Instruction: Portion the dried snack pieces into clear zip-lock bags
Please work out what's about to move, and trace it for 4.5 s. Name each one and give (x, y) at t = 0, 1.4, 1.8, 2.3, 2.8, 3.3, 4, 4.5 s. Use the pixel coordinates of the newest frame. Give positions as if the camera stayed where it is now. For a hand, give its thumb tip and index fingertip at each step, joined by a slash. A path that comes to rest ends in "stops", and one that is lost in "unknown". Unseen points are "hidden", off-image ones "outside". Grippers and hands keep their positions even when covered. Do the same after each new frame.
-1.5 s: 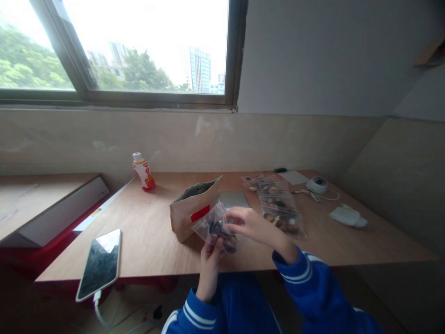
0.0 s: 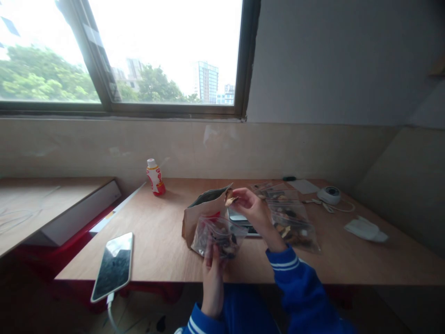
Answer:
clear zip-lock bag: (218, 238) (218, 239) (216, 238) (214, 235) (215, 235) (213, 233) (213, 233) (207, 228)
dark dried snack pieces: hidden hidden hidden hidden (233, 234) (233, 221) (212, 194) hidden
left hand: (215, 244)/(210, 234) (226, 250)/(211, 232) (226, 250)/(215, 234) (222, 248)/(216, 236) (229, 251)/(221, 234) (220, 247)/(216, 236) (218, 248)/(213, 238) (220, 249)/(211, 234)
right hand: (228, 204)/(231, 194) (229, 226)/(225, 228) (224, 242)/(216, 234) (225, 233)/(219, 235) (224, 242)/(216, 237) (227, 229)/(223, 221) (209, 197)/(202, 192) (229, 215)/(222, 219)

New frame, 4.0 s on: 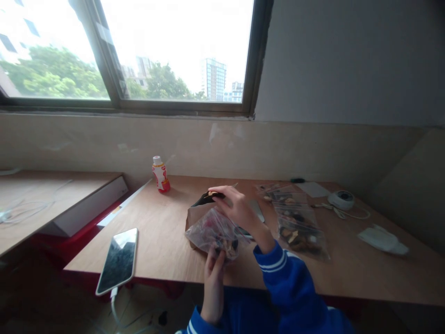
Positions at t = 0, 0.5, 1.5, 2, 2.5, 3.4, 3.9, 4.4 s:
clear zip-lock bag: (216, 234) (210, 228) (213, 237) (212, 244) (218, 241) (219, 244) (214, 237) (212, 221)
tan dried snack pieces: hidden hidden hidden hidden (241, 238) (236, 194) (218, 189) (218, 200)
left hand: (221, 250)/(216, 239) (223, 251)/(214, 234) (219, 250)/(220, 239) (219, 258)/(220, 245) (221, 252)/(221, 239) (228, 256)/(218, 244) (221, 249)/(211, 237) (221, 227)/(210, 219)
right hand: (213, 197)/(206, 192) (234, 217)/(226, 221) unknown

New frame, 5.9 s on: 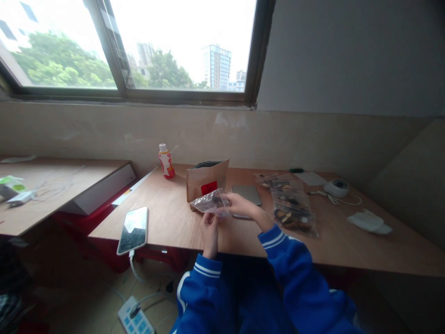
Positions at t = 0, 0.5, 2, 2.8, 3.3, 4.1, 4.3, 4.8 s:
clear zip-lock bag: (211, 203) (209, 204) (207, 201) (211, 218) (211, 222) (208, 220) stops
clear zip-lock bag: (296, 218) (296, 218) (296, 218) (296, 218) (291, 214) (280, 213) (244, 226) (242, 230)
left hand: (220, 211)/(218, 207) (216, 213)/(215, 209) (208, 215)/(206, 212) (193, 218)/(191, 212) (203, 226)/(202, 223) (230, 217)/(232, 214) (242, 219)/(246, 227) (234, 218)/(235, 231)
right hand: (215, 211)/(211, 200) (218, 203)/(218, 199) (214, 173)/(208, 165) (255, 185)/(249, 187) (292, 205)/(289, 203) (278, 206)/(274, 210) (243, 217)/(241, 223) (236, 221)/(237, 227)

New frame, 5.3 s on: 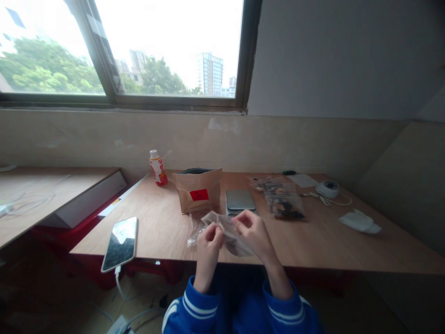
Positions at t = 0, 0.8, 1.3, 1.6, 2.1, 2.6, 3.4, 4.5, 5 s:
clear zip-lock bag: (229, 234) (221, 220) (216, 219) (216, 218) (212, 216) (204, 215) (201, 214) (216, 213) (220, 214)
dark and tan dried snack pieces: hidden hidden hidden (213, 214) (222, 211) (204, 160) hidden hidden hidden
tan dried snack pieces: hidden hidden hidden hidden hidden hidden hidden (207, 216) (216, 215)
left hand: (221, 226)/(219, 241) (215, 220)/(210, 209) (202, 219)/(207, 208) (204, 218)/(209, 207) (208, 220)/(208, 214) (199, 221)/(199, 220) (195, 222)/(196, 217) (203, 221)/(203, 213) (210, 224)/(208, 221)
right hand: (233, 216)/(236, 222) (231, 211)/(232, 202) (215, 211)/(210, 206) (213, 208)/(210, 208) (217, 210)/(214, 207) (207, 162)/(204, 159) (198, 176)/(189, 171) (211, 214)/(209, 212) (213, 219)/(208, 218)

